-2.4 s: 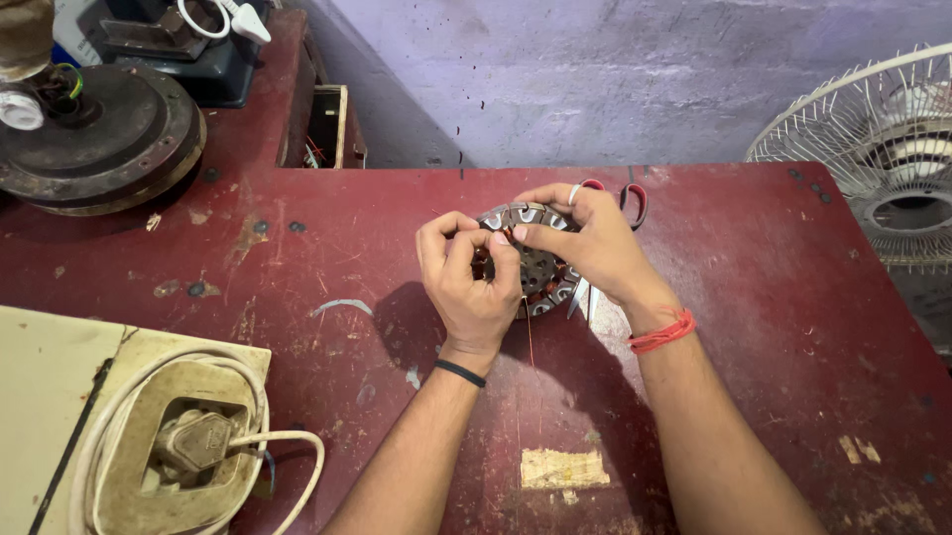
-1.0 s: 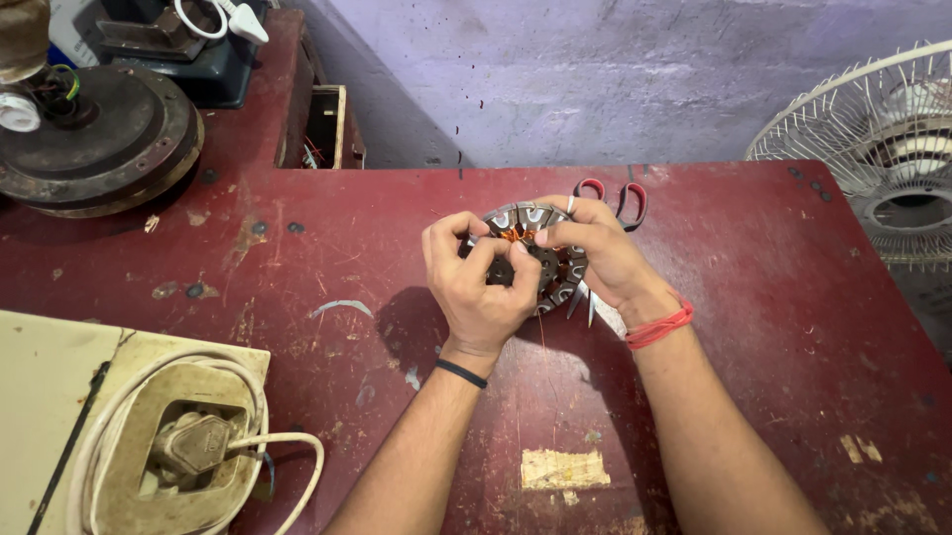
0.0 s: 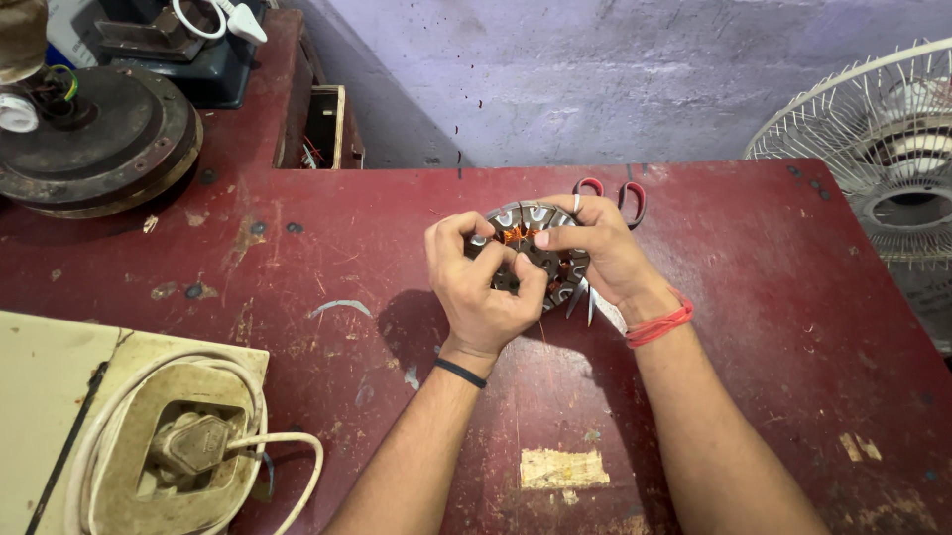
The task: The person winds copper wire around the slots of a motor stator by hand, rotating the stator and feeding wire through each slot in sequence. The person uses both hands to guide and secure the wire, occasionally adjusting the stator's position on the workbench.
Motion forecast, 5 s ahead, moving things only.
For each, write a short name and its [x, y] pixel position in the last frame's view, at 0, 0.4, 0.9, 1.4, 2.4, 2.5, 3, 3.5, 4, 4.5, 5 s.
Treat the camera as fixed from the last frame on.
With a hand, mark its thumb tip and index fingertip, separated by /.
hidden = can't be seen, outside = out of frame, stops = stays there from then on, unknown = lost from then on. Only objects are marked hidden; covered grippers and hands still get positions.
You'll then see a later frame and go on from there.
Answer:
thin copper wire strand: [535, 315] [539, 329] [516, 263] [531, 243] [513, 259] [502, 277] [488, 300] [525, 241] [524, 241] [503, 268] [491, 302]
left hand: [523, 263]/[509, 266] [521, 276]/[504, 280] [526, 274]/[513, 265] [500, 223]/[507, 164] [504, 238]/[525, 224] [511, 243]/[528, 228] [511, 240]/[522, 229] [514, 236]/[524, 223] [514, 235]/[520, 225] [501, 237]/[515, 221] [499, 233]/[515, 217]
right hand: [543, 238]/[528, 212] [552, 244]/[532, 228] [525, 251]/[528, 254] [550, 241]/[548, 241] [516, 330]/[504, 331] [496, 364]/[495, 363] outside [540, 248]/[533, 177] [532, 238]/[554, 183] [514, 275]/[500, 251] [500, 289]/[485, 286]

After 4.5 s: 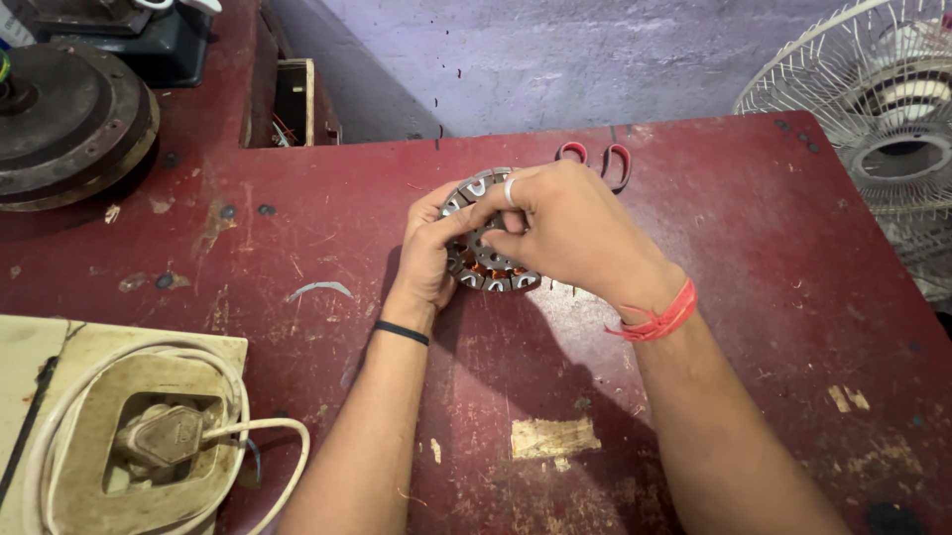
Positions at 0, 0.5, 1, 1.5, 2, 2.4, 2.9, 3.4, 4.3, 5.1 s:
round metal motor stator with copper coils: [494, 232] [500, 223] [505, 229] [498, 228] [506, 226] [507, 228] [495, 230] [510, 228] stops
thin copper wire strand: [482, 238] [469, 272] [453, 317] [475, 256] [454, 294] [467, 264] [463, 339] [513, 319] [508, 306] [497, 309]
left hand: [480, 206]/[494, 188] [478, 202]/[494, 185] [484, 204]/[494, 187] [481, 203]/[493, 188] [481, 204]/[492, 182] [483, 207]/[493, 187] [475, 207]/[459, 164] [483, 230]/[506, 203] [502, 175]/[498, 180] [494, 168]/[487, 176]
right hand: [494, 244]/[478, 220] [478, 259]/[461, 256] [451, 430]/[420, 431] [517, 247]/[489, 233] [426, 422]/[425, 415] [475, 443]/[448, 419] [523, 236]/[500, 237] [543, 187]/[540, 177] [523, 164]/[515, 147] [527, 201]/[523, 166]

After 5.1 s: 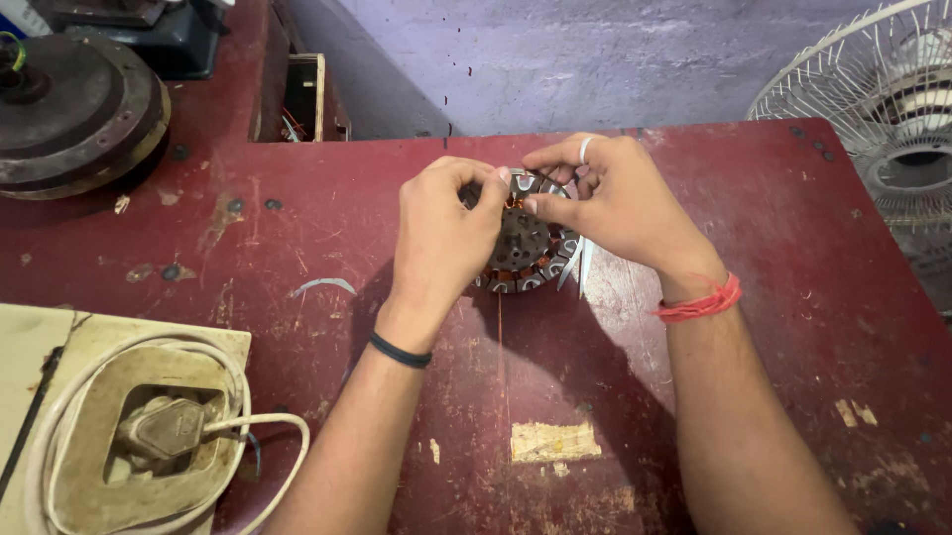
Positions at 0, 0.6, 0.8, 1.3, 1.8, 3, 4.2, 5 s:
thin copper wire strand: [500, 312] [509, 314] [508, 314] [491, 312] [498, 322] [496, 325] [497, 237] [499, 227]
left hand: [500, 170]/[493, 178] [514, 175]/[497, 196] [505, 167]/[496, 187] [487, 170]/[480, 185] [497, 186]/[494, 199] [507, 212]/[495, 224] [486, 279]/[482, 282] [505, 255]/[485, 264]
right hand: [532, 203]/[529, 168] [543, 196]/[535, 155] [533, 196]/[520, 164] [524, 201]/[510, 177] [513, 228]/[500, 178] [521, 213]/[512, 193] [516, 225]/[503, 210] [514, 216]/[509, 202]

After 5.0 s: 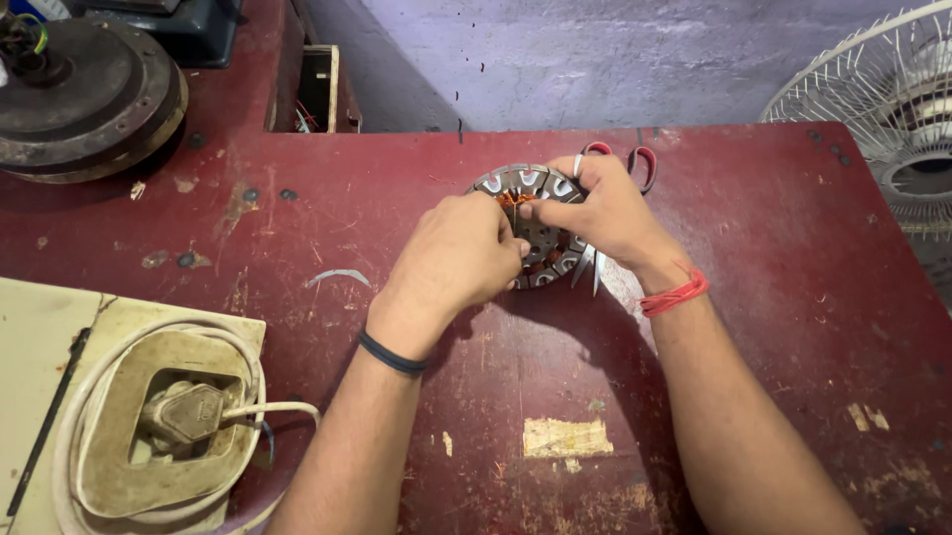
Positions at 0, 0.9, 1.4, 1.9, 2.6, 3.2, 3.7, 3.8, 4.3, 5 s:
thin copper wire strand: [516, 223] [520, 219] [520, 226] [515, 300] [533, 343] [513, 307] [509, 308] [510, 307] [511, 313] [505, 305]
left hand: [521, 250]/[500, 259] [548, 237]/[512, 250] [503, 260]/[507, 270] [533, 232]/[506, 244] [559, 318]/[543, 331] [524, 174]/[521, 192] [515, 167]/[496, 173] [517, 167]/[496, 172] [523, 164]/[519, 163] [507, 169]/[492, 169]
right hand: [530, 212]/[525, 199] [537, 198]/[529, 188] [535, 203]/[531, 198] [531, 197]/[525, 192] [542, 229]/[514, 199] [572, 205]/[554, 193] [567, 186]/[561, 154] [557, 194]/[551, 171] [557, 191]/[543, 165] [547, 193]/[528, 160]

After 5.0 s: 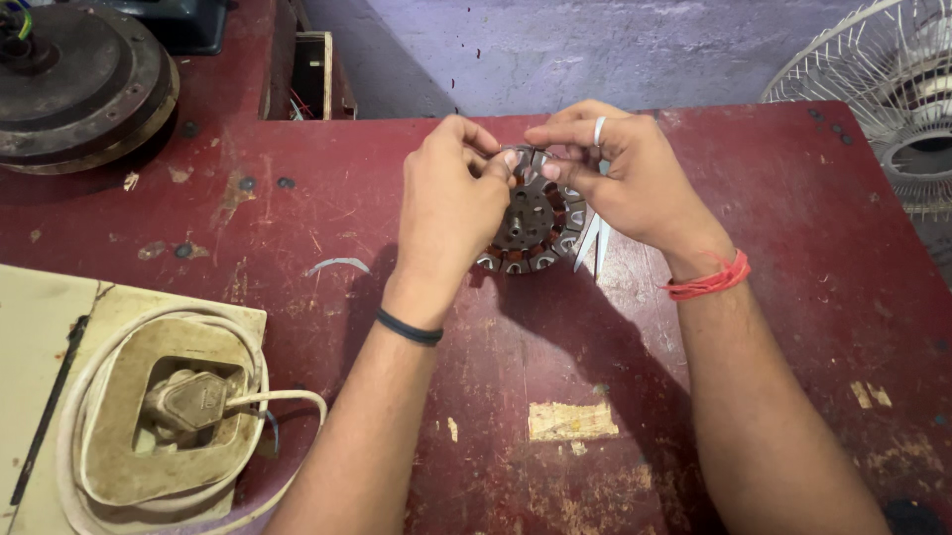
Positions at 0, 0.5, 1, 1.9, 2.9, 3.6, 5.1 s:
thin copper wire strand: [507, 290] [518, 289] [513, 289] [506, 278] [493, 363] [509, 316] [541, 259]
left hand: [508, 151]/[492, 152] [519, 167]/[497, 165] [505, 153]/[485, 165] [504, 204]/[499, 199] [510, 219]/[516, 235] [512, 230]/[514, 240] [554, 304]/[539, 314]
right hand: [548, 176]/[528, 143] [540, 182]/[532, 133] [525, 182]/[519, 146] [541, 199]/[528, 191] [540, 196]/[528, 179] [545, 192]/[536, 175] [525, 186]/[526, 184]

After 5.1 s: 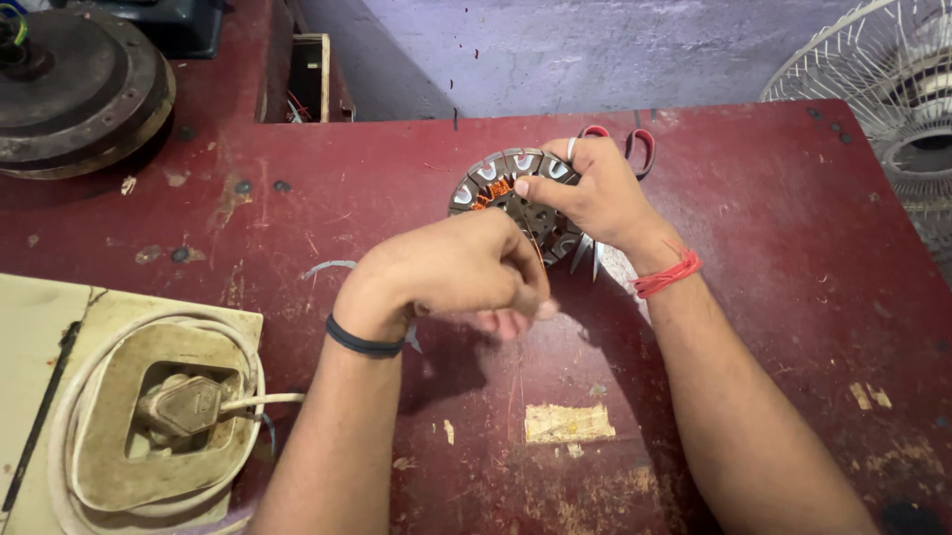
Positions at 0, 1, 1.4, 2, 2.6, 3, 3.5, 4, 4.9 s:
thin copper wire strand: [535, 260] [578, 262] [508, 291] [517, 313] [512, 293] [525, 291] [518, 290] [510, 288] [498, 302]
left hand: [549, 306]/[534, 316] [571, 315]/[581, 315] [516, 188]/[533, 203] [493, 141]/[497, 180] [492, 141]/[494, 176] [512, 169]/[488, 161] [515, 171]/[486, 167] [512, 216]/[488, 206] [486, 229]/[510, 247]
right hand: [520, 186]/[521, 184] [519, 188]/[523, 177] [528, 185]/[515, 155] [565, 162]/[540, 137] [540, 174]/[520, 137] [528, 181]/[516, 138] [534, 182]/[519, 157] [540, 190]/[525, 181] [527, 198]/[514, 186]

